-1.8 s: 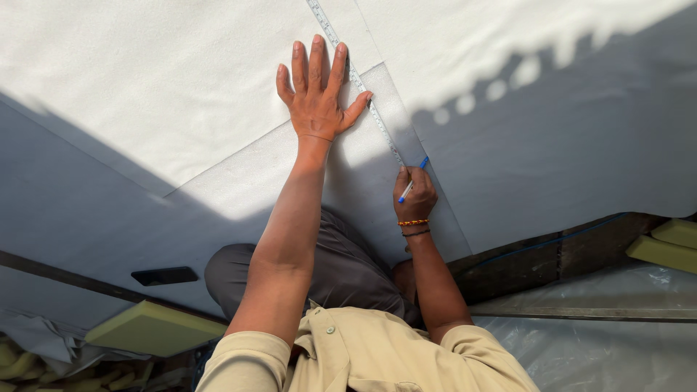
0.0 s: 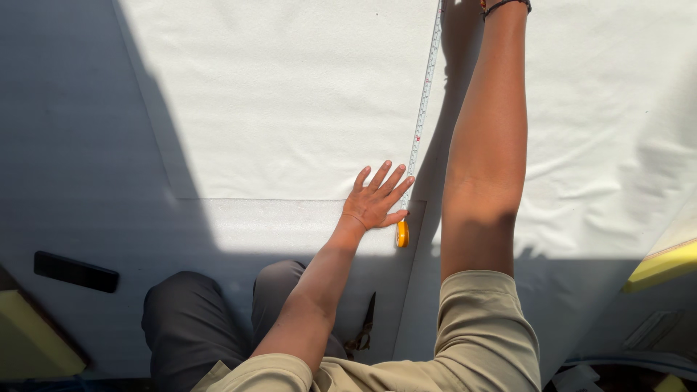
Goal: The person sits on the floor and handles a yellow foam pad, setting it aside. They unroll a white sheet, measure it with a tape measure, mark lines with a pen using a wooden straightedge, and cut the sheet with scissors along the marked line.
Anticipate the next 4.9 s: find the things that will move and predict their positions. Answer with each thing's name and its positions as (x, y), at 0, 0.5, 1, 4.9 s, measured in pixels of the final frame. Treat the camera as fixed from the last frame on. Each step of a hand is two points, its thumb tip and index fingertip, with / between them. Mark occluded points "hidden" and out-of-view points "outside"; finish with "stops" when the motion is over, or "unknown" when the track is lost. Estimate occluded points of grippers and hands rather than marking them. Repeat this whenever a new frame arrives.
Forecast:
yellow tape measure: (403, 231) (402, 232) (372, 235) hidden
left hand: (416, 209)/(422, 170) (415, 209)/(421, 171) (397, 223)/(406, 204) unknown

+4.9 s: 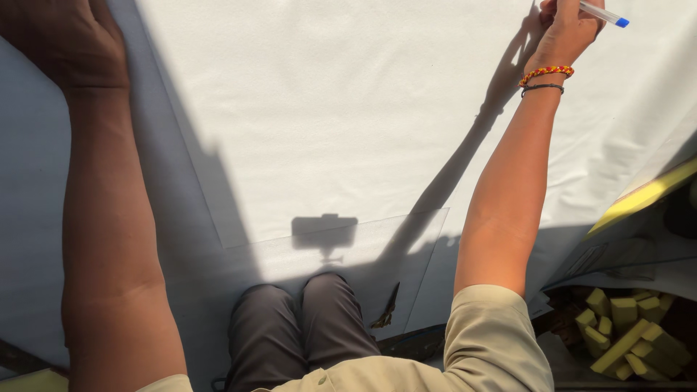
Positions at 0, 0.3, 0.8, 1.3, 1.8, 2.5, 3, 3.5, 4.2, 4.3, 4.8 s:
blue and clear ballpoint pen: hidden hidden (509, 115) (306, 253) (297, 257) (354, 263) (437, 283) (439, 271) (430, 262) stops
long wooden straightedge: hidden hidden hidden outside outside outside (407, 207) (497, 191) (493, 194) stops

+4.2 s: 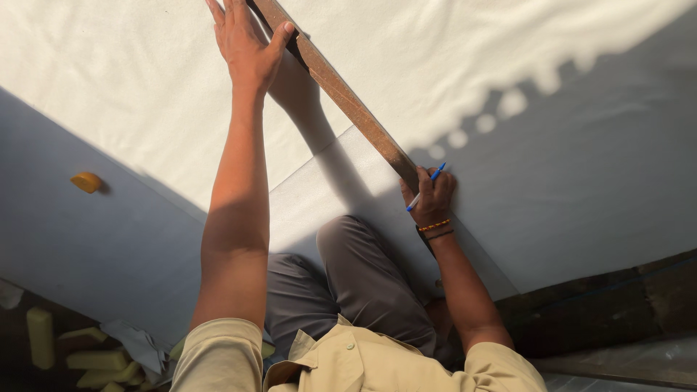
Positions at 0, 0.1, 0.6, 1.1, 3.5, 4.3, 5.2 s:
blue and clear ballpoint pen: (426, 187) (426, 186) (426, 186) (423, 185) (383, 110) (372, 153) outside
long wooden straightedge: (321, 72) (324, 72) (326, 72) (299, 53) (322, 65) (206, 77) (3, 40)
left hand: (302, 18)/outside (302, 19)/outside (302, 22)/outside (313, 22)/outside (323, 44)/(290, 13) (210, 19)/(136, 10) (84, 96)/(41, 121)
right hand: (398, 177)/(417, 164) (399, 176)/(417, 163) (398, 174)/(417, 161) (389, 167)/(411, 151) (380, 109)/(377, 110) (346, 159)/(348, 138) outside

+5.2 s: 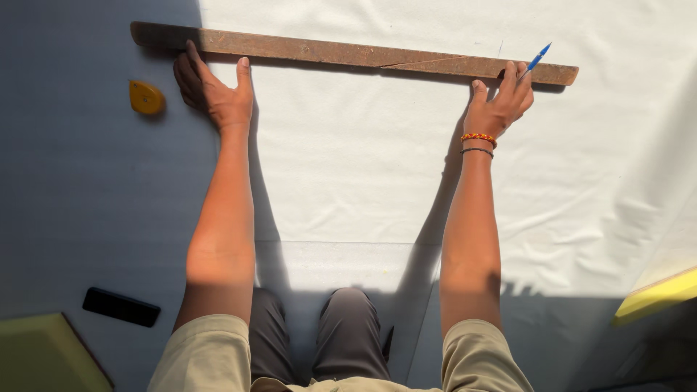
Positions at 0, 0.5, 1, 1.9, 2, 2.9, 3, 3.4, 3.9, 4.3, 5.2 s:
blue and clear ballpoint pen: (528, 68) (519, 80) (515, 88) (514, 82) (515, 80) (514, 87) (514, 86) (515, 84) (515, 86) (516, 82) outside
long wooden straightedge: (354, 56) (324, 51) (328, 62) (348, 60) (349, 60) (331, 57) (330, 62) (338, 50) (338, 53) (353, 63) (344, 57)
left hand: (249, 53)/(182, 28) (256, 83)/(198, 48) (255, 91)/(202, 60) (265, 85)/(208, 62) (265, 87)/(209, 62) (258, 87)/(202, 59) (290, 84)/(240, 56) (355, 80)/(315, 38) (355, 86)/(317, 47) (356, 95)/(320, 57) (359, 82)/(319, 50)
right hand: (477, 68)/(513, 41) (485, 68)/(513, 56) (487, 73)/(513, 63) (492, 67)/(517, 50) (492, 64)/(517, 49) (488, 69)/(515, 56) (489, 68)/(517, 53) (492, 61)/(522, 44) (492, 65)/(522, 51) (493, 58)/(521, 50) outside

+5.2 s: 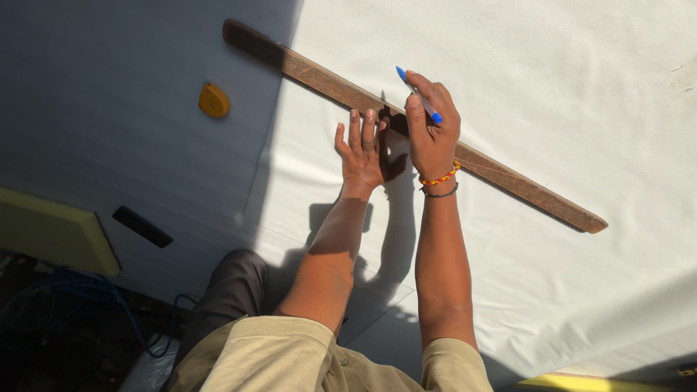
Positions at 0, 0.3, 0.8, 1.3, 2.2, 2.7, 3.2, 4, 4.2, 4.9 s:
blue and clear ballpoint pen: (419, 96) (320, 63) (436, 135) (559, 201) (508, 199) (481, 197) (288, 261) (274, 285) (334, 325) (312, 368)
long wooden straightedge: (405, 123) (412, 129) (388, 121) (394, 128) (528, 131) hidden hidden hidden hidden hidden
left hand: (409, 147)/(385, 110) (365, 122)/(362, 107) (405, 149)/(384, 112) (396, 153)/(376, 125) (399, 150)/(387, 118) (398, 150)/(387, 120) unknown
right hand: (415, 102)/(414, 82) (316, 64)/(311, 55) (433, 136)/(430, 131) (560, 202)/(557, 200) (521, 139)/(522, 124) (459, 186)/(476, 173) (285, 269)/(283, 260) (275, 292)/(274, 288) (327, 319)/(330, 320) (315, 363)/(313, 362)

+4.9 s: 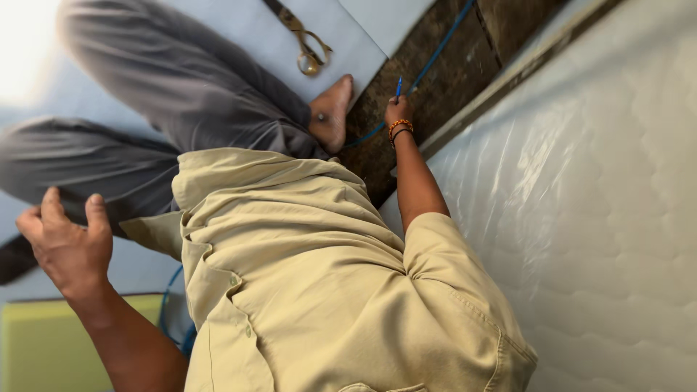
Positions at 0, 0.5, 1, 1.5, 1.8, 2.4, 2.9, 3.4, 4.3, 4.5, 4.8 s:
blue and clear ballpoint pen: (397, 93) (386, 145) (401, 23) outside outside (28, 169) (210, 293) (221, 274) (271, 271) (272, 266) (275, 276)
blue pen cap: hidden hidden hidden (312, 241) (312, 241) (281, 259) (237, 286) (236, 287) hidden hidden hidden
left hand: (94, 207)/(56, 201) (82, 183)/(28, 211) (131, 204)/(94, 200) (284, 203)/(284, 199) (307, 193)/(306, 195) (292, 244)/(293, 243) (236, 274)/(232, 273) (237, 271)/(231, 273) (273, 271)/(277, 269) (274, 258)/(277, 259) (268, 271)/(271, 275)
right hand: (388, 84)/(389, 89) (382, 136)/(387, 142) (388, 15)/(396, 7) outside outside (52, 156)/(36, 179) (207, 284)/(202, 298) (223, 280)/(215, 288) outside (352, 5)/outside (358, 54)/(368, 59)

